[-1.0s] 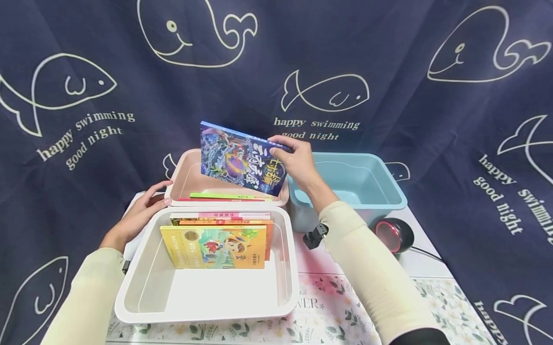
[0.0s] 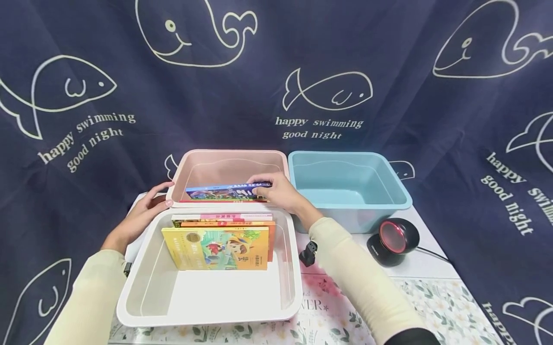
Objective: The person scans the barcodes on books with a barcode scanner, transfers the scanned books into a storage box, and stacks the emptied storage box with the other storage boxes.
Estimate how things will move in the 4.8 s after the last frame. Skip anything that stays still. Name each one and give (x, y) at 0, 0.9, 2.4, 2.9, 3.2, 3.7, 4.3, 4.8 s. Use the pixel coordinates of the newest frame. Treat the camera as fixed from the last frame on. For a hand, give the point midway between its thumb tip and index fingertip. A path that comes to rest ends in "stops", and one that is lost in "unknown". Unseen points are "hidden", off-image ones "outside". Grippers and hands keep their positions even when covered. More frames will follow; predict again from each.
yellow cartoon book: (217, 248) (217, 248) (217, 248) (217, 250) (216, 252) (217, 254) (220, 257) (223, 235)
right hand: (255, 189) (254, 197) (265, 227) (263, 230) (254, 235) (242, 241) (240, 237) (253, 216)

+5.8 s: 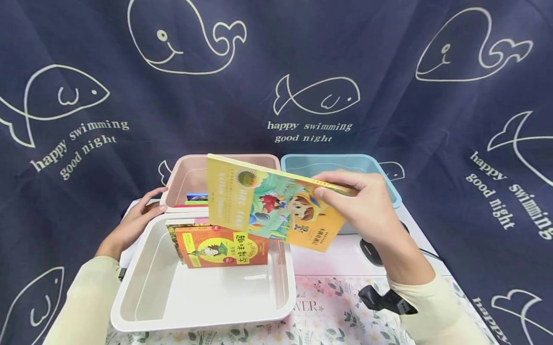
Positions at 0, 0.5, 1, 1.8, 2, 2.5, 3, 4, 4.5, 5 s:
yellow cartoon book: (276, 203) (327, 217) (360, 235) (375, 275) (382, 280) (381, 279) (373, 237) (296, 166) (252, 161) (228, 169)
right hand: (318, 186) (369, 207) (407, 231) (415, 268) (421, 276) (422, 276) (421, 236) (334, 152) (283, 143) (255, 151)

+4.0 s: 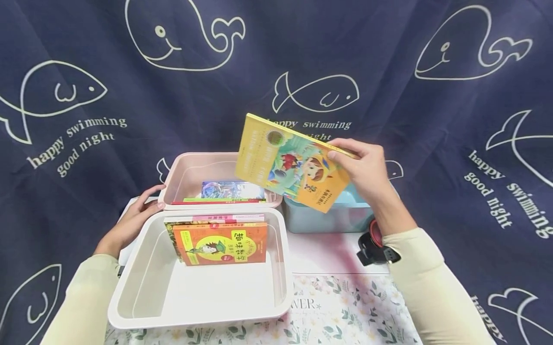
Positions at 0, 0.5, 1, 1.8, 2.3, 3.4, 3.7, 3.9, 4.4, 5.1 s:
yellow cartoon book: (294, 164) (250, 158) (225, 166) (222, 190) (220, 192) (228, 187) stops
right hand: (332, 150) (281, 141) (253, 149) (247, 186) (245, 195) (258, 211) (258, 223) (254, 225) (243, 230) (234, 228)

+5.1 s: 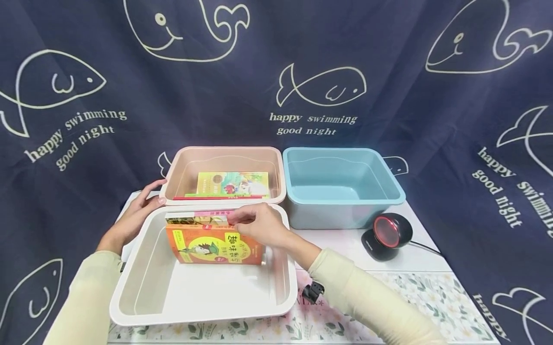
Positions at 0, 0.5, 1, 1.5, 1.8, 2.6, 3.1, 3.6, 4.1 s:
orange book with yellow circle: (216, 244) (215, 245) (213, 250) (213, 250) (216, 250) (215, 228) (234, 208) (275, 199) (315, 200)
right hand: (237, 224) (239, 231) (237, 232) (236, 233) (239, 230) (248, 209) (276, 192) (316, 188) (358, 194)

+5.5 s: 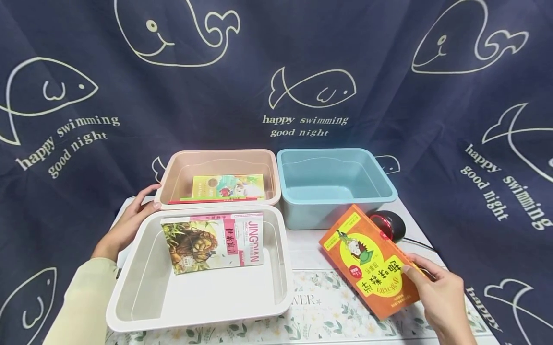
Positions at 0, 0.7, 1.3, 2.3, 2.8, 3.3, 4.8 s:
orange book with yellow circle: (373, 263) (378, 269) (365, 228) (283, 160) (246, 150) (228, 168) (220, 193)
right hand: (409, 262) (415, 267) (408, 226) (319, 145) (278, 136) (254, 151) (244, 194)

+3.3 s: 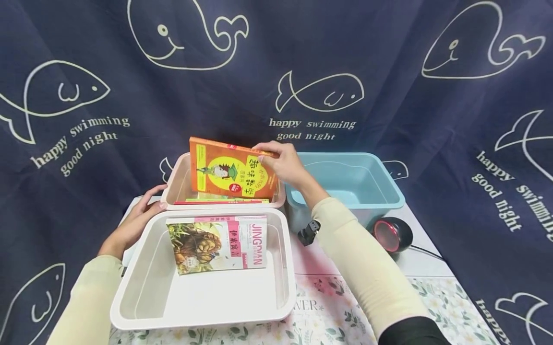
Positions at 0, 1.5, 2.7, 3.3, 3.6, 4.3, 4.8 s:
orange book with yellow circle: (233, 171) (225, 194) (233, 188) stops
right hand: (260, 154) (249, 197) (268, 215) (258, 217) (254, 220) (237, 230) (235, 232)

